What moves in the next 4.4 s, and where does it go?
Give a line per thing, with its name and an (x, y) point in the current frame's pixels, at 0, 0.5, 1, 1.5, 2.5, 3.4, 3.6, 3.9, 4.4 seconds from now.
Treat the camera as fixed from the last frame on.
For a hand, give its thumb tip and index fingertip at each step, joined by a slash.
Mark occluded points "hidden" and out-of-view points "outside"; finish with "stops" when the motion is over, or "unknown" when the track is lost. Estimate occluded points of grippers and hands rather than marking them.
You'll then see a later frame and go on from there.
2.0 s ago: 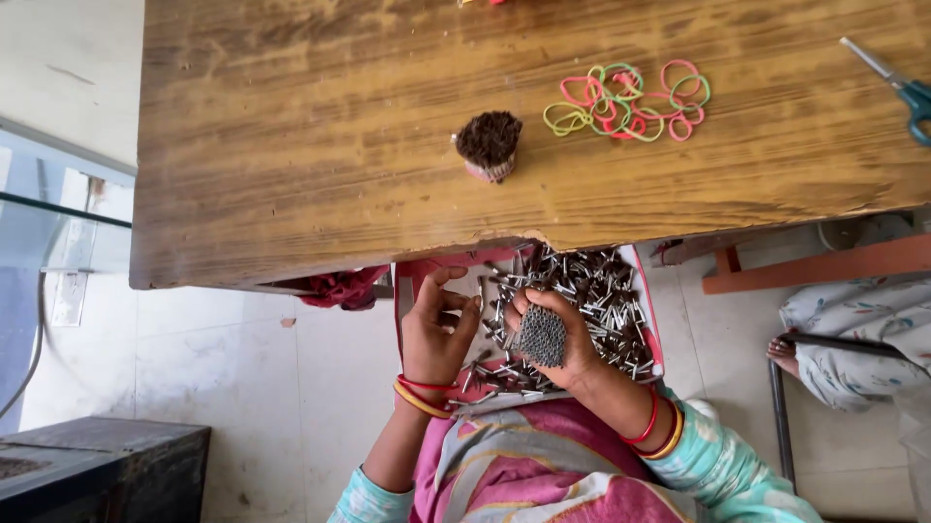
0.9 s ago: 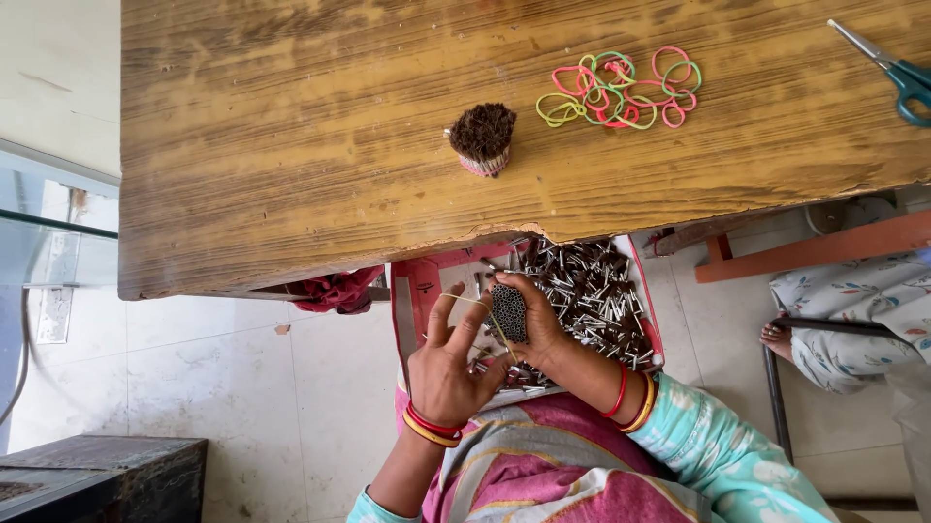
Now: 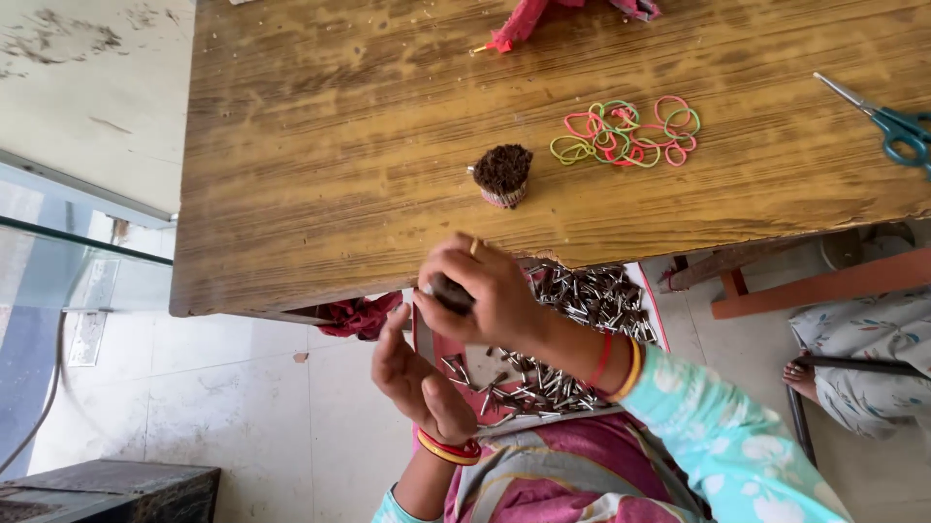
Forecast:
bundle of brown brush heads with metal ferrules: (451, 293) (455, 226) (434, 209) (420, 217) stops
handful of loose brown brush heads: hidden hidden hidden hidden hidden hidden hidden (528, 359) (504, 356)
left hand: (435, 389)/(399, 333) (475, 221)/(447, 198) (448, 206)/(427, 186) (524, 335)/(522, 308) (546, 377)/(536, 346) (522, 399)/(529, 378) (530, 381)/(531, 367) (536, 364)/(531, 340) (505, 369)/(507, 336)
right hand: (421, 292)/(430, 280) (465, 162)/(466, 149) (449, 183)/(430, 157) (566, 408)/(553, 377) (542, 375)/(529, 340) (535, 353)/(523, 326) (532, 358)/(520, 339) (535, 355)/(520, 341) (505, 357)/(488, 318)

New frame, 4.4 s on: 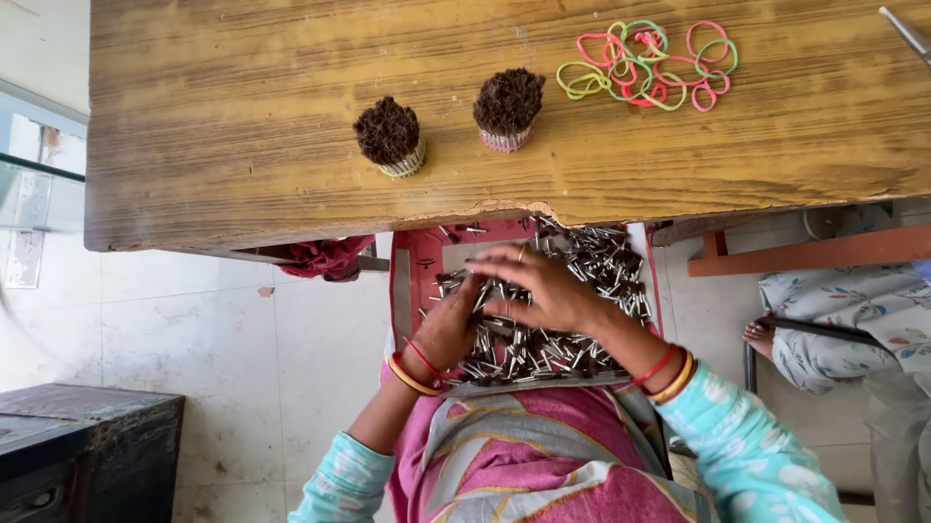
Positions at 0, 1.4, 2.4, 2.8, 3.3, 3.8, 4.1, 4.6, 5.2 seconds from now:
handful of loose brown brush heads: (483, 301) (492, 300) (498, 316) (497, 329) (486, 316) (472, 344) (476, 333) (486, 309) (489, 318)
left hand: (483, 315)/(487, 280) (480, 283)/(502, 276) (492, 289)/(506, 278) (509, 310)/(514, 284) (496, 328)/(492, 299) (449, 350)/(450, 325) (465, 338)/(458, 326) (465, 283)/(490, 278) (506, 311)/(503, 287)
right hand: (485, 306)/(468, 263) (508, 306)/(509, 276) (492, 337)/(472, 292) (490, 361)/(459, 283) (472, 333)/(444, 284) (483, 361)/(464, 309) (496, 323)/(494, 313) (488, 289)/(499, 277) (488, 368)/(457, 281)

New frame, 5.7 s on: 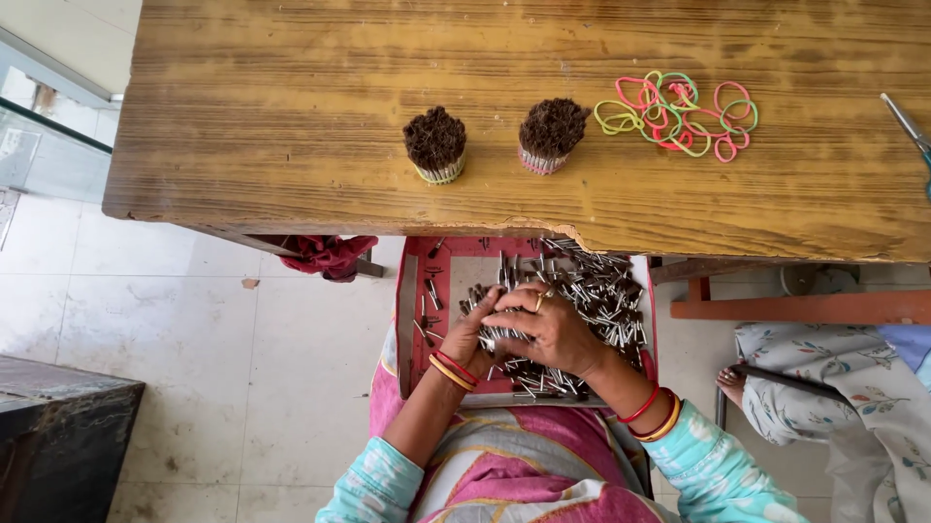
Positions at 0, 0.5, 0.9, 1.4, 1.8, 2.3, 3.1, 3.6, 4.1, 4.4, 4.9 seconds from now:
left hand: (488, 299)/(506, 293) (509, 327)/(509, 289) (518, 341)/(515, 294) (503, 315)/(509, 293) (511, 339)/(512, 302) (490, 296)/(490, 287) (511, 334)/(512, 294) (512, 339)/(490, 275) (517, 335)/(502, 282) (509, 324)/(503, 292) (509, 326)/(511, 298)
right hand: (501, 331)/(491, 310) (487, 373)/(468, 295) (490, 349)/(471, 307) (516, 311)/(505, 303) (495, 376)/(472, 317) (507, 324)/(496, 313) (497, 370)/(467, 301) (486, 353)/(472, 304) (506, 337)/(485, 331) (496, 354)/(481, 308) (518, 319)/(507, 309)

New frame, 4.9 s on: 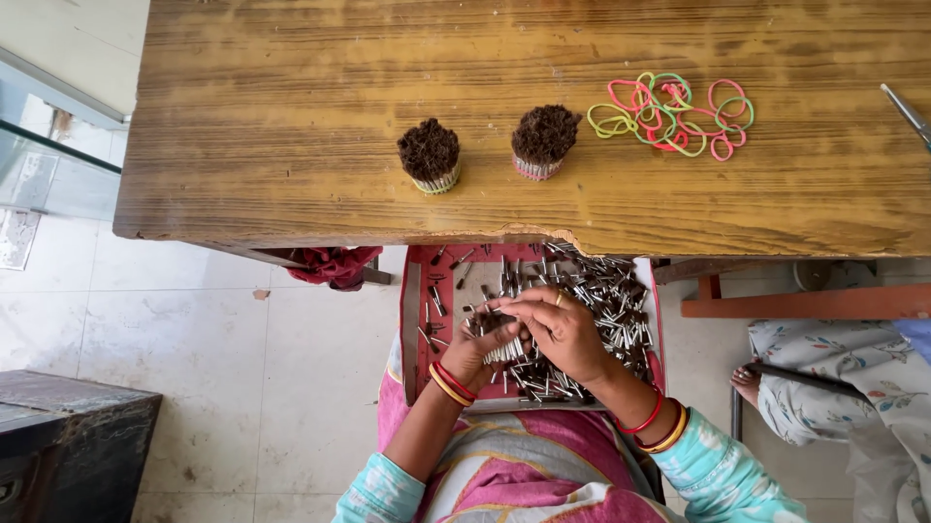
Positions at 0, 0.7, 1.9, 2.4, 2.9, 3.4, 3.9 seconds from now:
left hand: (508, 328)/(510, 301) (509, 333)/(508, 297) (509, 329)/(511, 297) (513, 342)/(493, 283) (507, 327)/(505, 300) (511, 335)/(461, 267) (514, 329)/(448, 263)
right hand: (516, 322)/(504, 312) (492, 374)/(468, 319) (492, 376)/(470, 303) (505, 328)/(486, 299) (492, 363)/(477, 312) (491, 342)/(479, 321) (490, 343)/(477, 319)

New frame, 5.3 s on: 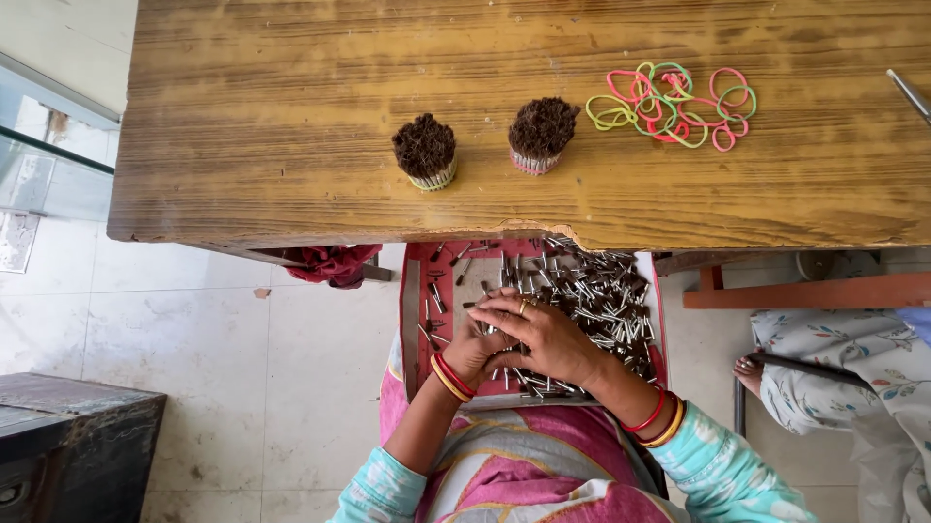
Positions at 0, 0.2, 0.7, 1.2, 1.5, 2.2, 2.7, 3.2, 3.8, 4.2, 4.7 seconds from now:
handful of loose brown brush heads: (498, 337) (491, 320) (492, 321) (505, 335) (500, 333) (506, 327) (498, 333) (496, 337) (492, 319) (505, 345) (493, 332)
left hand: (516, 337)/(514, 294) (518, 331)/(507, 288) (514, 327)/(498, 286) (507, 321)/(511, 294) (516, 341)/(508, 298) (516, 342)/(478, 264) (515, 339)/(452, 267) (517, 335)/(447, 270) (517, 326)/(504, 288) (510, 333)/(507, 302) (511, 338)/(453, 271)
right hand: (491, 368)/(473, 315) (505, 336)/(493, 310) (503, 328)/(495, 305) (487, 367)/(485, 283) (487, 376)/(469, 296) (500, 323)/(491, 299) (496, 331)/(480, 310) (496, 338)/(478, 314) (513, 317)/(506, 288) (491, 368)/(476, 317) (485, 348)/(470, 318)

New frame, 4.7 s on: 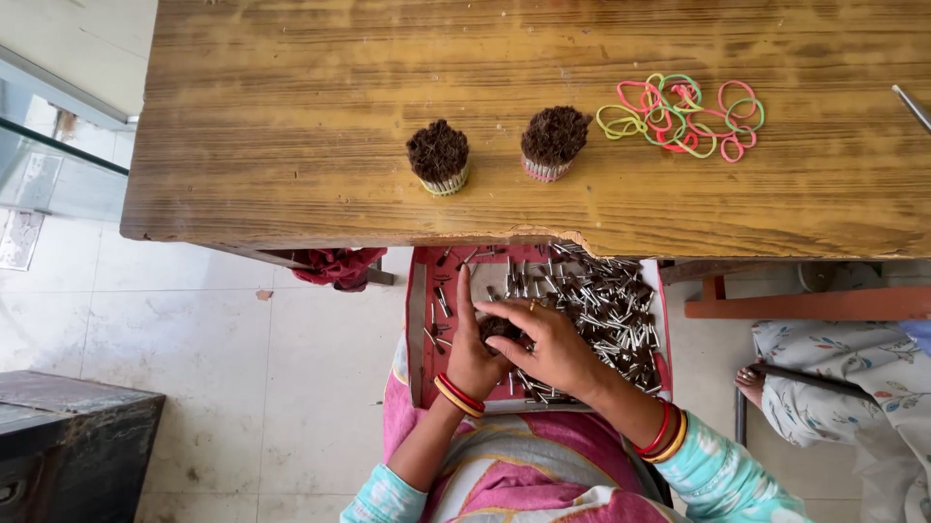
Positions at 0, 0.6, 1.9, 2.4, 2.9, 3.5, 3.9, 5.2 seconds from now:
handful of loose brown brush heads: (499, 333) (497, 336) (449, 335) (449, 329) (414, 332) (528, 313) (534, 307) (533, 296)
left hand: (516, 339)/(460, 272) (505, 341)/(444, 283) (459, 320)/(452, 312) (457, 319)/(447, 312) (437, 327)/(425, 307) (527, 340)/(557, 314) (529, 324)/(532, 304) (521, 297)/(518, 285)
right hand: (491, 349)/(477, 318) (489, 337)/(475, 309) (485, 275)/(487, 262) (455, 270)/(457, 255) (452, 313)/(454, 300) (551, 278)/(547, 269) (545, 306)/(540, 284) (534, 309)/(535, 267)

